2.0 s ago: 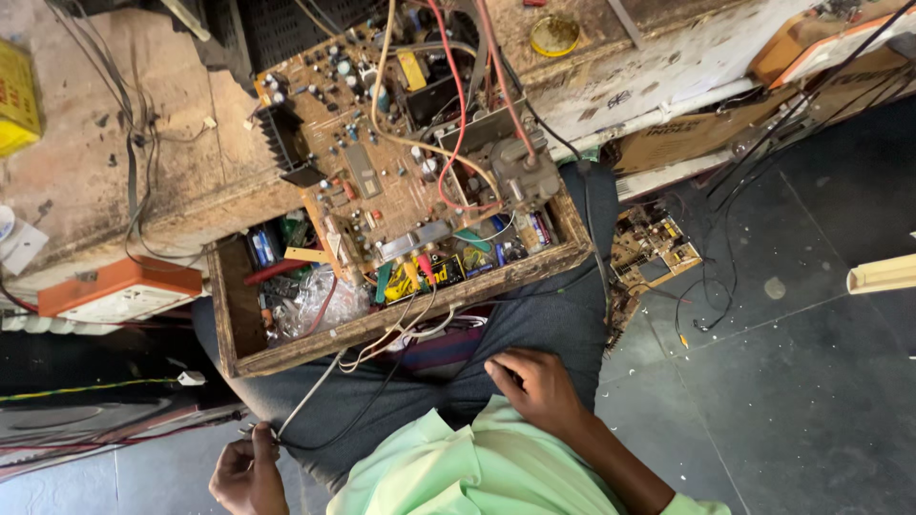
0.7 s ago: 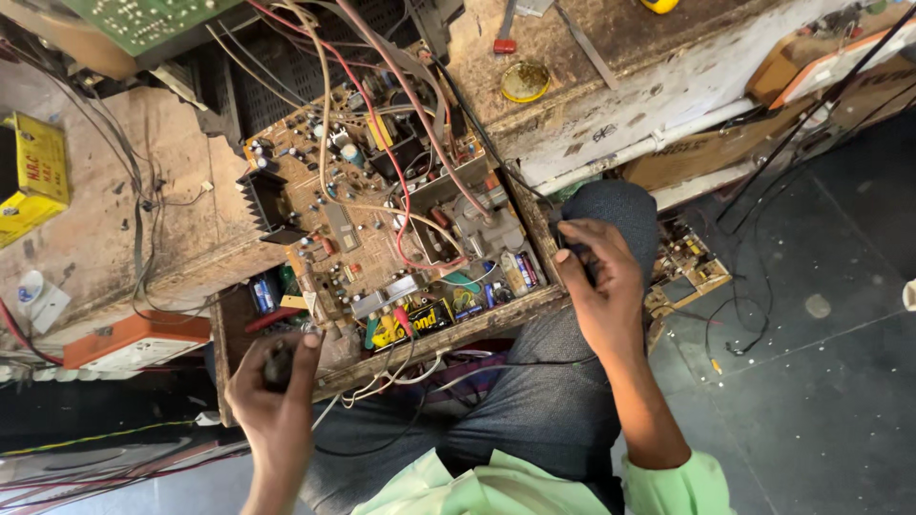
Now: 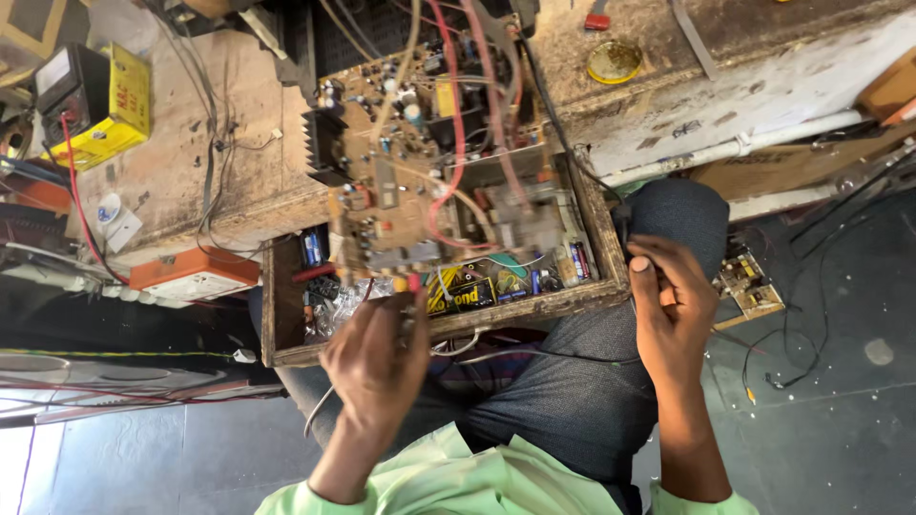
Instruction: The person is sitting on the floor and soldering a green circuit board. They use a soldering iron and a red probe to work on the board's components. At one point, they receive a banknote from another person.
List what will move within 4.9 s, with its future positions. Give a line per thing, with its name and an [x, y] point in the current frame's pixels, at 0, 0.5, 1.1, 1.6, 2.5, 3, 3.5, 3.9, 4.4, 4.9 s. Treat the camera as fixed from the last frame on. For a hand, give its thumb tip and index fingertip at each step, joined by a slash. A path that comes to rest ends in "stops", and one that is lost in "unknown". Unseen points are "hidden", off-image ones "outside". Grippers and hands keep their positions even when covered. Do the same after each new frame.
black two-pin plug with cord: [401, 329] [369, 324] [380, 328] [366, 334] [400, 418] [415, 456] stops
cable with red and yellow RCA plugs: [409, 286] [393, 269] [404, 285] [399, 280] [399, 280] [399, 280] [399, 280] [398, 279] [406, 279] [400, 273]
left hand: [421, 297]/[407, 304] [400, 287]/[386, 288] [413, 297]/[398, 299] [403, 309]/[386, 307] [441, 460]/[428, 429] [398, 418]/[397, 405] [344, 326]/[343, 301] [360, 309]/[362, 286] [380, 307]/[378, 283] [372, 289]/[378, 296]
right hand: [637, 257]/[631, 245] [639, 261]/[634, 244] [642, 270]/[649, 253] [641, 269]/[646, 252] [642, 254]/[637, 240] [638, 246]/[634, 234] [642, 243]/[634, 232] [645, 246]/[637, 233] [650, 249]/[636, 236] [654, 251]/[633, 228]

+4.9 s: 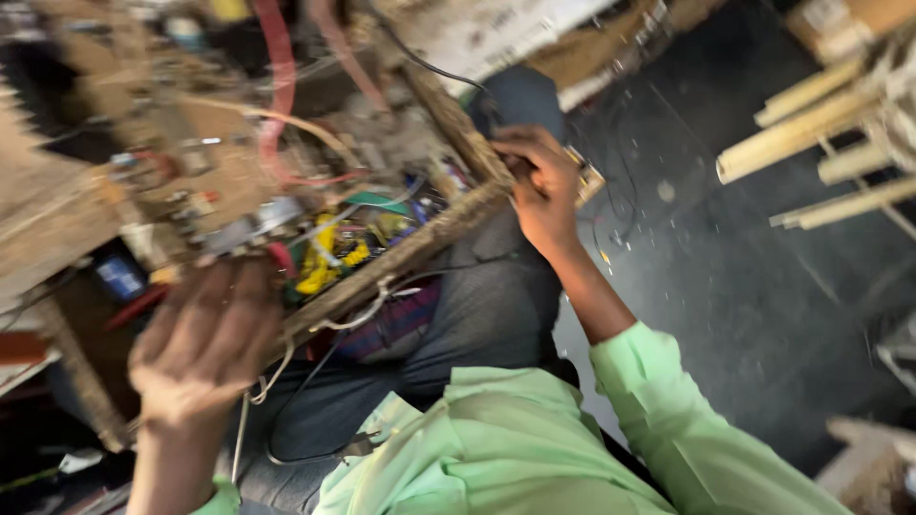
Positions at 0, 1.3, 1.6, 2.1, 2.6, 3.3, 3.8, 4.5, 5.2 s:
green and brown circuit board: [243, 122] [243, 122] [243, 122] [243, 122] [243, 122] [243, 122] [269, 117] [295, 154] [389, 275]
cable with red and yellow RCA plugs: [279, 257] [282, 269] [290, 261] [291, 266] [299, 261] [441, 375] [459, 385] stops
left hand: [251, 287]/[263, 292] [285, 309]/[275, 328] [286, 297]/[286, 278] [303, 307]/[299, 295] [314, 307]/[300, 281] [365, 408]/[400, 369] [89, 266]/outside [121, 268]/[44, 125] [159, 431]/[177, 316]
right hand: [515, 161]/[495, 144] [498, 162]/[486, 148] [504, 165]/[496, 152] [508, 171]/[501, 155] [514, 170]/[504, 157] [518, 157]/[509, 144] [458, 112]/[451, 94] [464, 111]/[452, 91] [585, 199]/[584, 173]

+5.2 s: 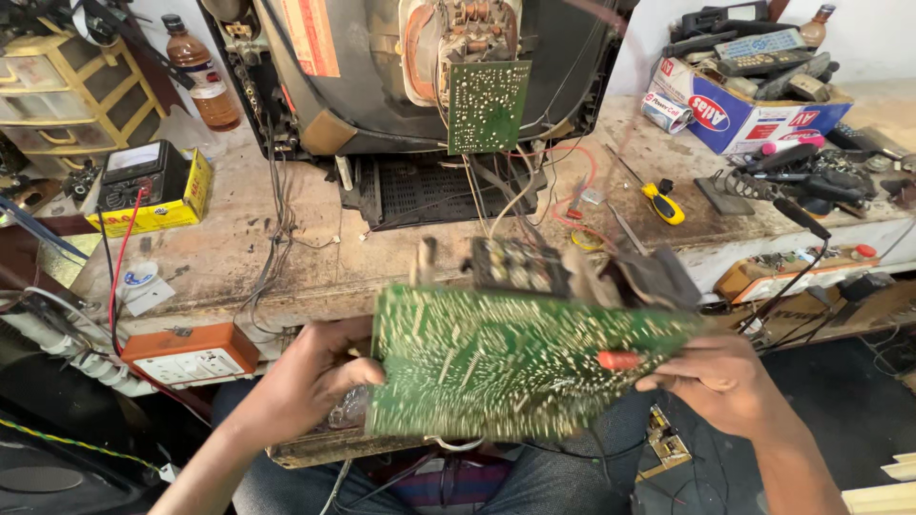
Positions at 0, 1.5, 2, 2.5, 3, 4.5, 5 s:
green and brown circuit board: [522, 358] [423, 329] stops
black-handled soldering iron: [780, 203] [780, 203] [807, 196] [732, 234] [621, 227] [502, 306] [508, 306]
red capacitor: [618, 360] [490, 273] stops
left hand: [382, 379]/[395, 339] [339, 340]/[332, 317] [516, 482]/[554, 458] [495, 343]/[542, 312] [450, 252]/[478, 253] [470, 265]/[466, 274] [471, 264]/[467, 273]
right hand: [651, 383]/[652, 363] [744, 218]/[740, 218] [836, 197]/[841, 202] [761, 226]/[772, 235] [670, 232]/[678, 245] [582, 359]/[602, 338] [591, 354]/[607, 337]

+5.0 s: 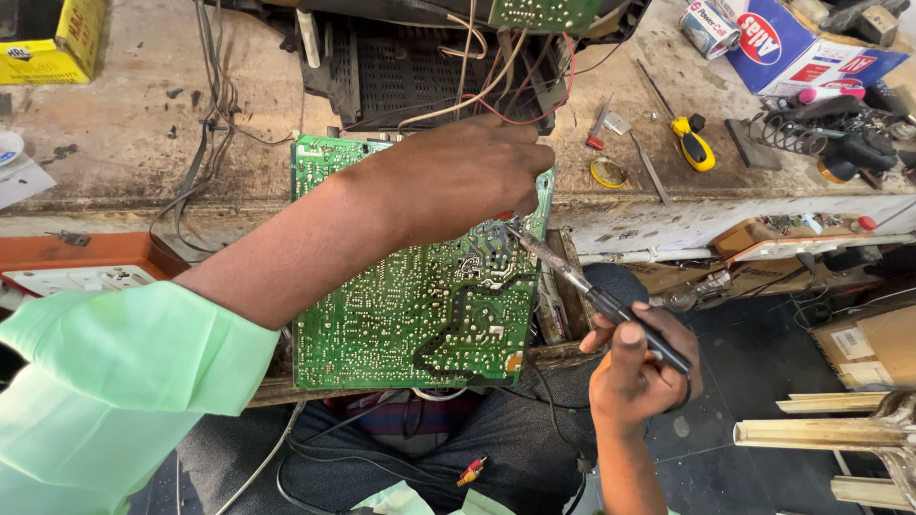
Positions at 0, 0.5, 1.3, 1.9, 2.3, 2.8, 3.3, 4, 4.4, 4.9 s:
black-handled soldering iron: [593, 293] [593, 296] [563, 318] [568, 313] [576, 312] [575, 294] [564, 300] [571, 293] [575, 293] [578, 287]
right hand: [629, 331]/[642, 309] [627, 332]/[642, 309] [571, 350]/[593, 334] [586, 349]/[601, 326] [596, 349]/[608, 328] [604, 317]/[611, 300] [579, 329]/[599, 309] [596, 321]/[606, 302] [602, 321]/[612, 302] [613, 311]/[616, 293]

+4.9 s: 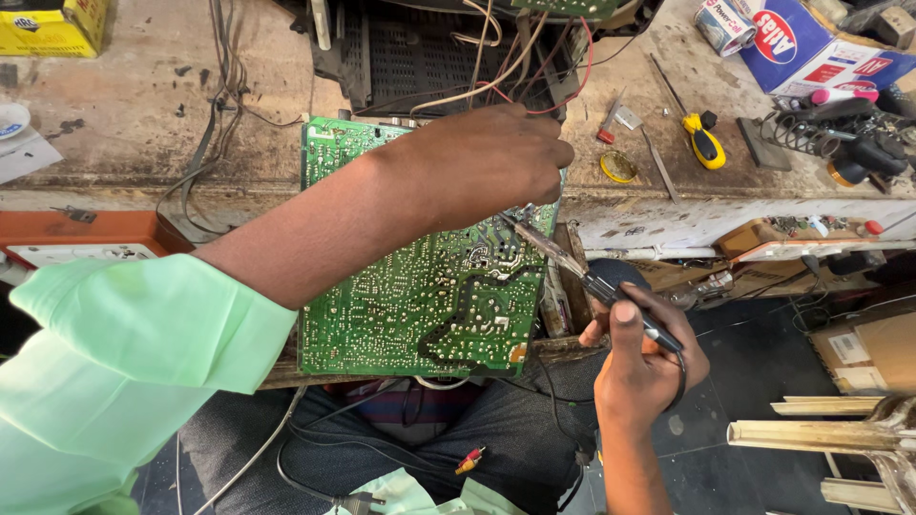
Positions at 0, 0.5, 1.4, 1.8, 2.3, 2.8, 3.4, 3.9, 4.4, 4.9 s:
black-handled soldering iron: [591, 282] [593, 284] [684, 244] [614, 290] [600, 292] [605, 291] [669, 281] [730, 254] [648, 347] [460, 347]
red capacitor: hidden hidden hidden [516, 203] [514, 202] [472, 160] [220, 136] [245, 149] [262, 166] [262, 166]
left hand: [522, 188]/[519, 192] [520, 188]/[519, 194] [518, 190]/[535, 193] [517, 184]/[528, 192] [509, 181]/[521, 188] [461, 168]/[474, 152] [213, 157]/[192, 126] [251, 164]/[235, 139] [265, 263]/[261, 244] [295, 341]/[304, 321]
right hand: [625, 307]/[628, 289] [639, 304]/[634, 291] [729, 257]/[705, 267] [659, 320]/[655, 299] [627, 322]/[638, 301] [635, 319]/[640, 301] [725, 293]/[692, 303] [783, 296]/[758, 281] [591, 378]/[661, 378] [437, 380]/[439, 383]

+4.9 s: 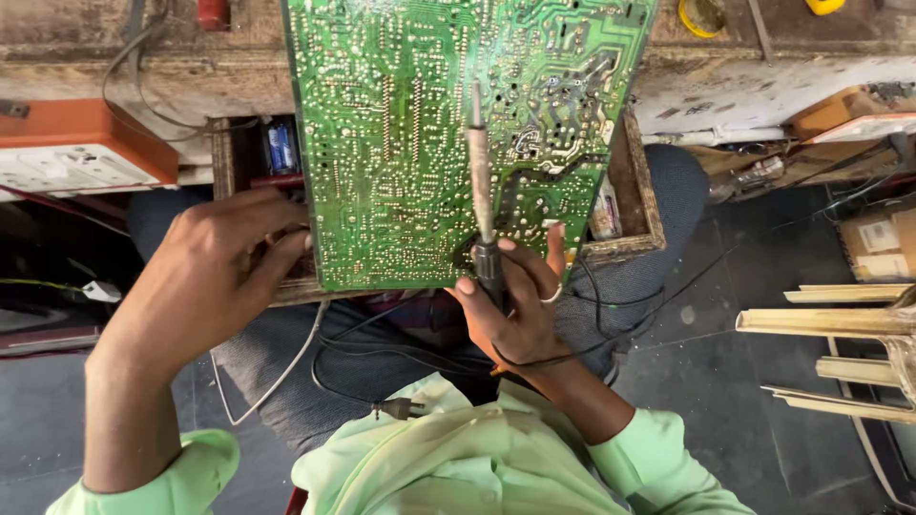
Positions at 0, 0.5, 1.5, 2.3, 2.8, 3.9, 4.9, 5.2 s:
green and brown circuit board: [458, 129] [604, 110] [682, 129] [680, 128] [678, 128] [705, 141] [675, 62] [633, 61]
black-handled soldering iron: [485, 250] hidden hidden hidden hidden hidden [839, 143] [655, 201]
clear crumpled plastic bag: hidden [348, 225] [383, 211] [420, 221] [444, 188] [373, 211] stops
left hand: [299, 241]/[308, 218] [330, 198]/[329, 166] [374, 232]/[373, 187] [379, 251]/[414, 229] [449, 256]/[449, 236] [401, 171]/[432, 163] [470, 203]/[483, 166] [446, 192]/[451, 140]
right hand: [458, 286]/[466, 289] [649, 235]/[737, 189] [697, 237]/[717, 224] unknown

